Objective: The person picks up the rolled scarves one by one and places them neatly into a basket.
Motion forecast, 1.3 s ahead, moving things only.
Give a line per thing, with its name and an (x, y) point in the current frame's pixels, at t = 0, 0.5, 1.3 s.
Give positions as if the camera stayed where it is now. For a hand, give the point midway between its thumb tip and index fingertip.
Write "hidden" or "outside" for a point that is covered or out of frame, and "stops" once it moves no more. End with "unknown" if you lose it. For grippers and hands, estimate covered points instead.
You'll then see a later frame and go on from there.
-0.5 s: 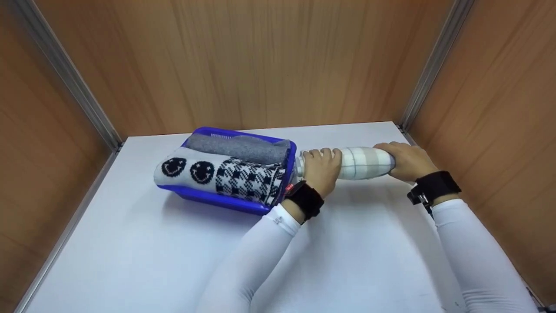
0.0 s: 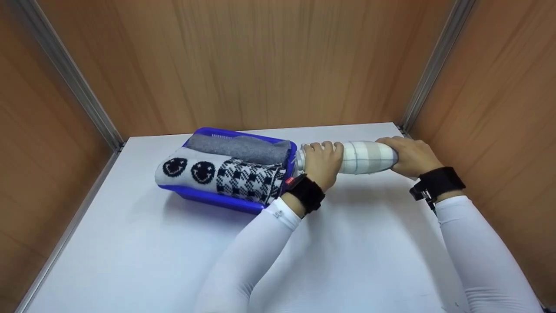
rolled white and green plaid scarf: (351, 157) (349, 152) (344, 144)
left hand: (330, 153) (328, 147) (322, 141)
right hand: (377, 156) (376, 151) (374, 143)

